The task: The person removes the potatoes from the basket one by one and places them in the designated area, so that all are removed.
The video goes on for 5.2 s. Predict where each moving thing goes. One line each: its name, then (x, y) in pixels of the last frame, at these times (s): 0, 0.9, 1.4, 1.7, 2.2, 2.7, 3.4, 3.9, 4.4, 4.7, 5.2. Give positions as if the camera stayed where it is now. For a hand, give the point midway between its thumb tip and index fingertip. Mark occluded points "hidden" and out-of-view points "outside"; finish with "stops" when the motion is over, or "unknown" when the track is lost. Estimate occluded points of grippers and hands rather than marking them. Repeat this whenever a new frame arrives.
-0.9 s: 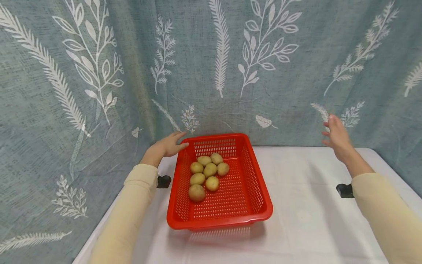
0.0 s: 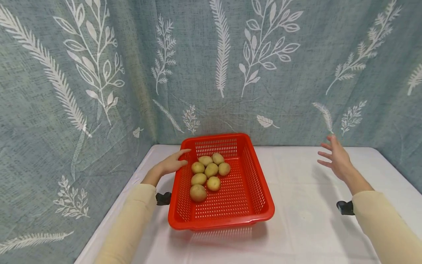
right hand: (317, 135) (313, 139) (301, 131) (282, 123) (256, 118) (239, 120) (221, 134) (223, 138) (222, 148) (218, 157) (213, 163)

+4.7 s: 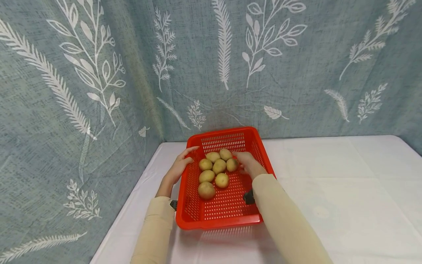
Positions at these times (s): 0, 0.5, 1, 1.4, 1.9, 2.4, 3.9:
tan oval potato: (232, 165) (232, 165) (232, 165) (231, 165) (231, 165) (231, 166) (244, 130)
right hand: (225, 152) (221, 159) (222, 162) (220, 164) (219, 164) (220, 164) (234, 126)

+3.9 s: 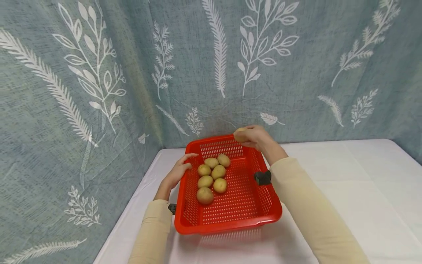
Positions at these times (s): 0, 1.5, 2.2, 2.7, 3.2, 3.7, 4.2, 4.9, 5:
tan oval potato: (241, 135) (279, 159) (280, 164) (284, 163) stops
right hand: (231, 132) (266, 154) (267, 158) (274, 155) (283, 154) (289, 139) (279, 124) (248, 116) (244, 117)

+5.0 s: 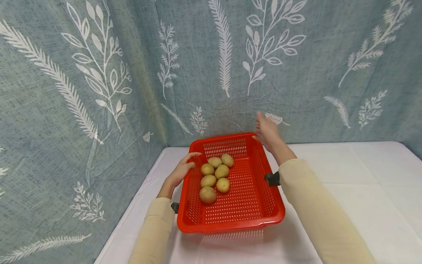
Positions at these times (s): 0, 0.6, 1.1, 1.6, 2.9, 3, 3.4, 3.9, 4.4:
right hand: (248, 117) (229, 128) (222, 140) (219, 152) (212, 181) (212, 182) stops

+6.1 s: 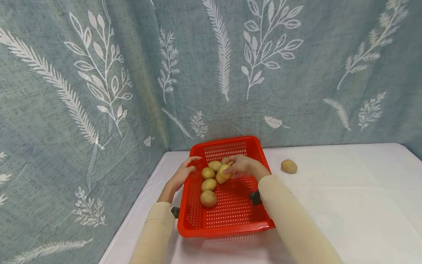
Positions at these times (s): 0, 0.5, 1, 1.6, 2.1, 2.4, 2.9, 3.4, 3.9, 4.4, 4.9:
round yellow potato: (225, 172) (233, 157) (243, 147) (263, 140) (283, 146) (293, 150) (303, 160) (303, 164) (303, 165) stops
right hand: (214, 168) (223, 153) (233, 143) (253, 136) (273, 141) (283, 146) (292, 156) (292, 159) (293, 162) (296, 162) (299, 161)

